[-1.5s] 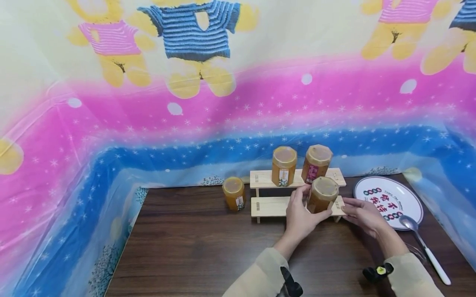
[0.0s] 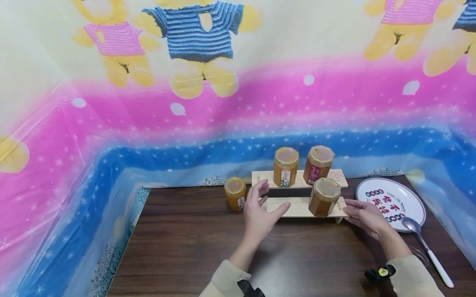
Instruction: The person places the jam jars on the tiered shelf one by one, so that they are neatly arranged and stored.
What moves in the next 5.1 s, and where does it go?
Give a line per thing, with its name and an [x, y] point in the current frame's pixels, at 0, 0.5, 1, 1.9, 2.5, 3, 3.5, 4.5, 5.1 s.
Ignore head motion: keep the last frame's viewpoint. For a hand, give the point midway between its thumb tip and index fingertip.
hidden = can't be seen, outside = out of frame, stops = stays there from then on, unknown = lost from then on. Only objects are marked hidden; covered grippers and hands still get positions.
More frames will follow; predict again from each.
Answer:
orange jam jar with white label: [236, 194] [236, 194] [236, 194] [236, 193] [235, 193] [235, 194] [233, 194] [241, 190] [260, 192]
left hand: [272, 189] [249, 182] [232, 181] [231, 189] [232, 189] [232, 189] [231, 190] [237, 186] [255, 187]

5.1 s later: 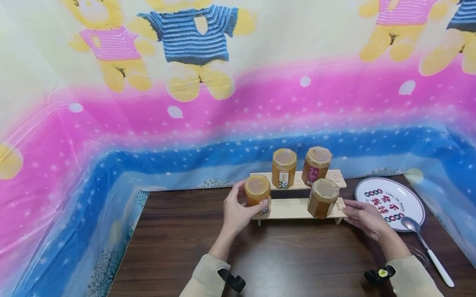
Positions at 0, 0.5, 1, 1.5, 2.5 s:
orange jam jar with white label: [258, 194] [272, 195] [280, 198] [283, 199] [284, 199]
left hand: [254, 189] [267, 191] [275, 193] stops

